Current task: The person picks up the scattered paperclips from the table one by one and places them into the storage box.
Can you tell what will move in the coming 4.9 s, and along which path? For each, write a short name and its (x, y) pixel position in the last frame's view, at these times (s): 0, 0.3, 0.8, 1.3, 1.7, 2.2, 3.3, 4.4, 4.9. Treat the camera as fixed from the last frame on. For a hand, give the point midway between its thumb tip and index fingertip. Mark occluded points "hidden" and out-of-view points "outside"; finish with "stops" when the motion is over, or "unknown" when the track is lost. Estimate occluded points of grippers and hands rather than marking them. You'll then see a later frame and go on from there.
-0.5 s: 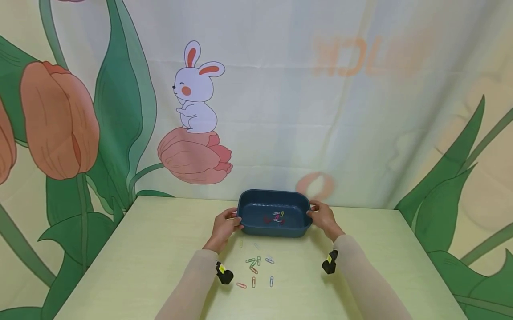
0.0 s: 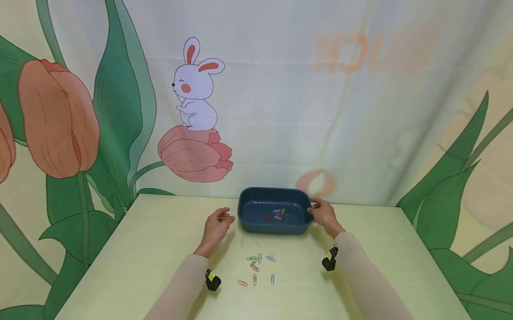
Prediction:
pink paperclip: (243, 283) (243, 283) (243, 283) (243, 283) (243, 283) (244, 283) (246, 261) (259, 204) (262, 197)
left hand: (229, 207) (230, 213) (236, 232) (239, 251) (240, 263) (238, 268) (240, 249) (251, 199) (255, 193)

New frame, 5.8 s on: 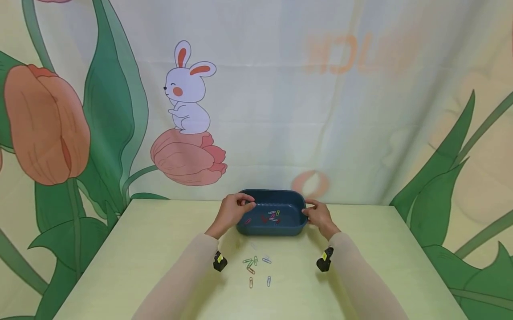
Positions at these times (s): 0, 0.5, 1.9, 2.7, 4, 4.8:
red paperclip: (251, 282) (251, 282) (251, 282) (251, 285) (250, 249) (253, 227)
left hand: (249, 198) (247, 216) (246, 268) (244, 271) (243, 239) (246, 219)

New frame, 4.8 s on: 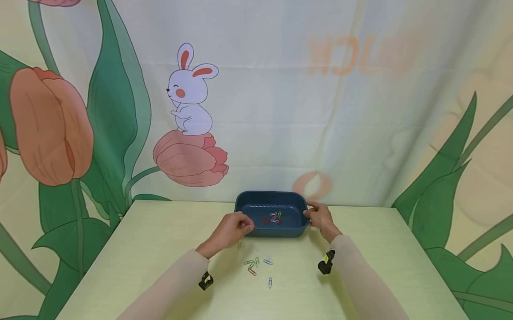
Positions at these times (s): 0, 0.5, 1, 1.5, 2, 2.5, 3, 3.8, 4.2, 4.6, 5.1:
red paperclip: (255, 228) (258, 214) (261, 206) (259, 205) (256, 222) stops
left hand: (248, 220) (250, 209) (254, 201) (252, 198) (252, 196) (253, 199) (251, 211) (246, 230) (245, 240) (244, 247) (243, 249)

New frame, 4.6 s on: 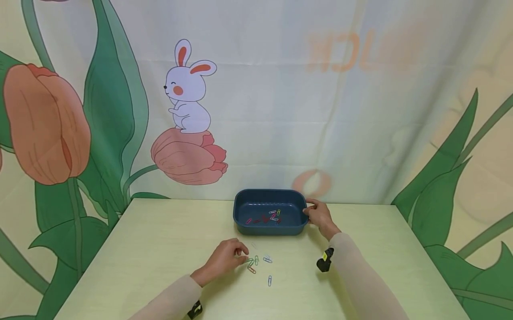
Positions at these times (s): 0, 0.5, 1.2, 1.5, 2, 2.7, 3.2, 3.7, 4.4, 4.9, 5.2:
green paperclip: (249, 260) (249, 259) (248, 259) (245, 254) (244, 241) (248, 218) (252, 204) (254, 199) (254, 199) hidden hidden
left hand: (243, 245) (242, 248) (240, 247) (238, 243) (239, 231) (242, 213) (245, 199) (247, 196) stops

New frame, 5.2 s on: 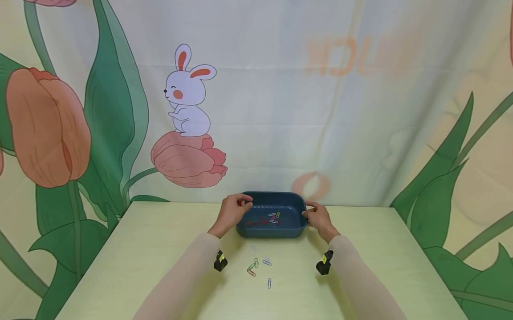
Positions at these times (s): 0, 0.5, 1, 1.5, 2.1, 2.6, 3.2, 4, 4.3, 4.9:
red paperclip: (252, 273) (252, 273) (252, 273) (252, 273) (252, 273) (252, 273) (252, 273) (252, 274) (251, 272) (248, 243)
left hand: (248, 197) (248, 207) (246, 219) (245, 231) (247, 246) (248, 254) (249, 260) (247, 261) (246, 258) (244, 232)

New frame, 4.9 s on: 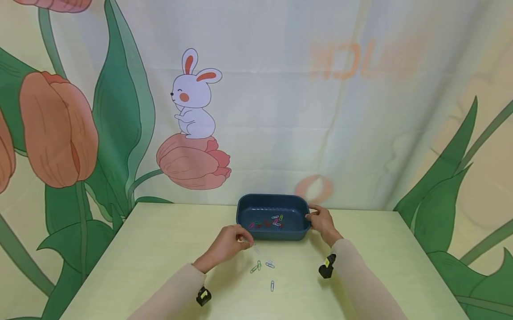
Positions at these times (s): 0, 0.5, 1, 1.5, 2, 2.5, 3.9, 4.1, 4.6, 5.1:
red paperclip: (252, 245) (255, 226) (257, 211) (258, 206) hidden hidden (254, 215) stops
left hand: (248, 234) (250, 218) (251, 205) (253, 199) (255, 196) (255, 194) (249, 218) (248, 222) (243, 231) (238, 234)

